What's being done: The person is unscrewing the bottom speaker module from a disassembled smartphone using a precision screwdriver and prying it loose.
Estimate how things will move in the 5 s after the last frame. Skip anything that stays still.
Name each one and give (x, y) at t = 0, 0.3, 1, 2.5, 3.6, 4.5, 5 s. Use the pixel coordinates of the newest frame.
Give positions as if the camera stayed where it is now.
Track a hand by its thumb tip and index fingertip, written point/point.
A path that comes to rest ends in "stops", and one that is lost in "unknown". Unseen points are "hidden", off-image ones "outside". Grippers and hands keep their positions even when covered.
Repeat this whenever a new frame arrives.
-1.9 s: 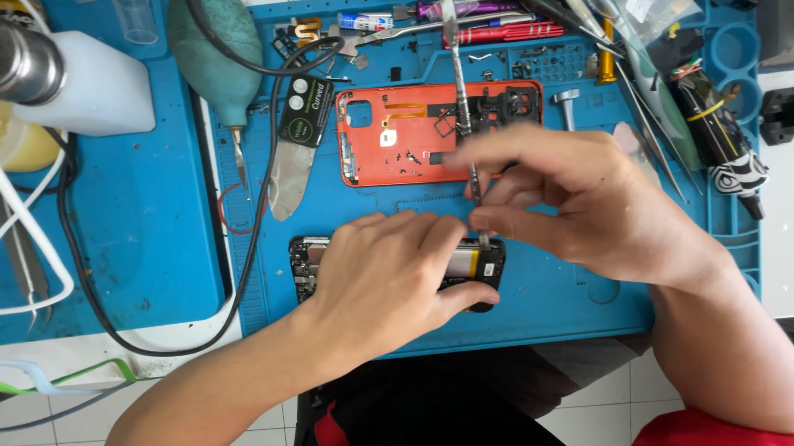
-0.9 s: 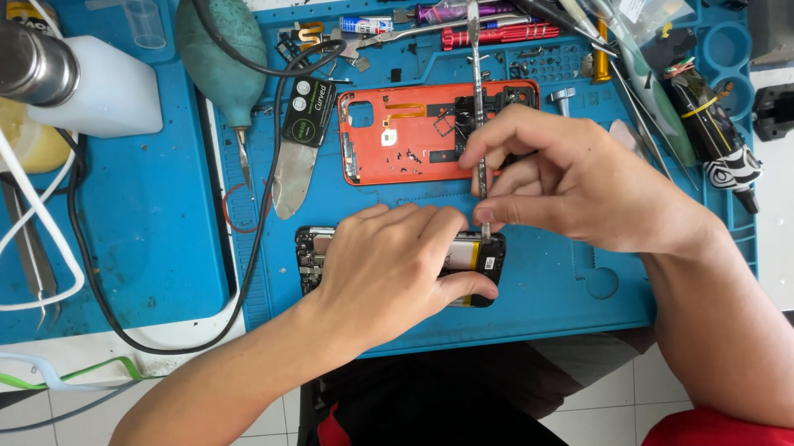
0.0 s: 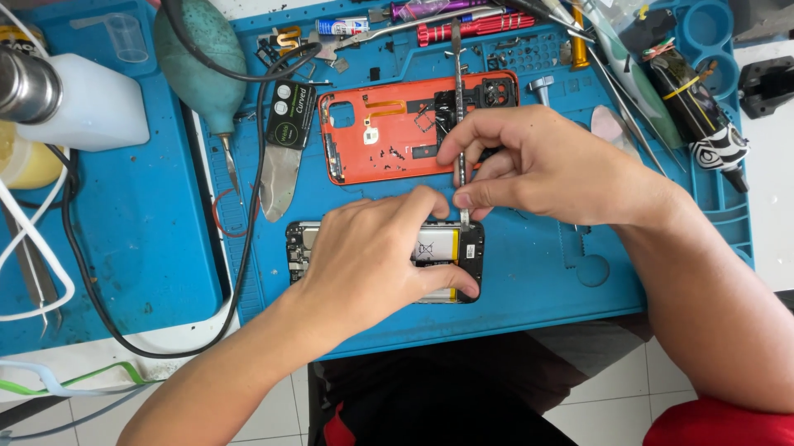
opened smartphone body: (385, 261) (387, 261) (390, 257) (349, 235) stops
metal pry tool: (460, 121) (461, 115) (464, 107) (518, 77) (530, 120) (526, 120) (540, 114)
black speaker module: (471, 256) (471, 256) (471, 256) (427, 205) (420, 210) (425, 208) (428, 208)
left hand: (481, 293)/(435, 215) (455, 311)/(462, 222) (451, 301)/(466, 221) (430, 255)/(408, 177) (422, 256)/(405, 181) (421, 256)/(412, 190) (424, 259)/(414, 187)
right hand: (462, 204)/(444, 170) (463, 196)/(443, 162) (469, 196)/(444, 147) (463, 152)/outside (468, 166)/(532, 120) (474, 160)/(508, 108) (472, 162)/(512, 105)

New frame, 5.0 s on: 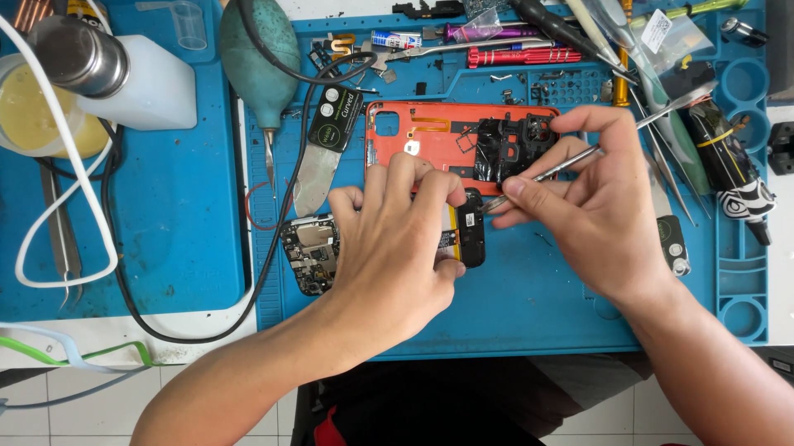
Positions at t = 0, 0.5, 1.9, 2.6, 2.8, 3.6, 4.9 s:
opened smartphone body: (383, 242) (386, 246) (400, 252) stops
metal pry tool: (595, 150) (638, 107) (583, 117) stops
gray precision screwdriver: (581, 127) (581, 127) (545, 214) (522, 285) (519, 277) (521, 287) (574, 217)
black speaker module: (471, 227) (481, 242) (475, 247) stops
left hand: (449, 274)/(453, 203) (438, 271)/(462, 217) (456, 281)/(470, 217) (458, 289)/(470, 219) (458, 309)/(469, 204) (474, 265)/(488, 263) (479, 272)/(500, 229)
right hand: (511, 186)/(558, 136) (611, 169)/(636, 105) (531, 249)/(596, 180) (574, 304)/(577, 297) (488, 290)/(574, 289) (521, 328)/(559, 290) (569, 235)/(674, 179)

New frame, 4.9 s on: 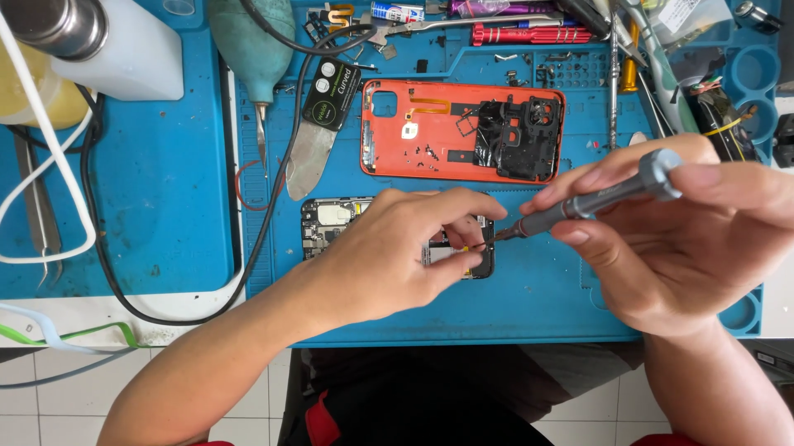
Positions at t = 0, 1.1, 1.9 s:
gray precision screwdriver: (581, 206) hidden (591, 169)
black speaker module: (484, 245) (482, 242) (523, 165)
left hand: (477, 261)/(500, 218) (449, 293)/(449, 224) (458, 204)/(465, 172)
right hand: (572, 225)/(690, 166) (472, 290)/(481, 197) (551, 159)/(582, 155)

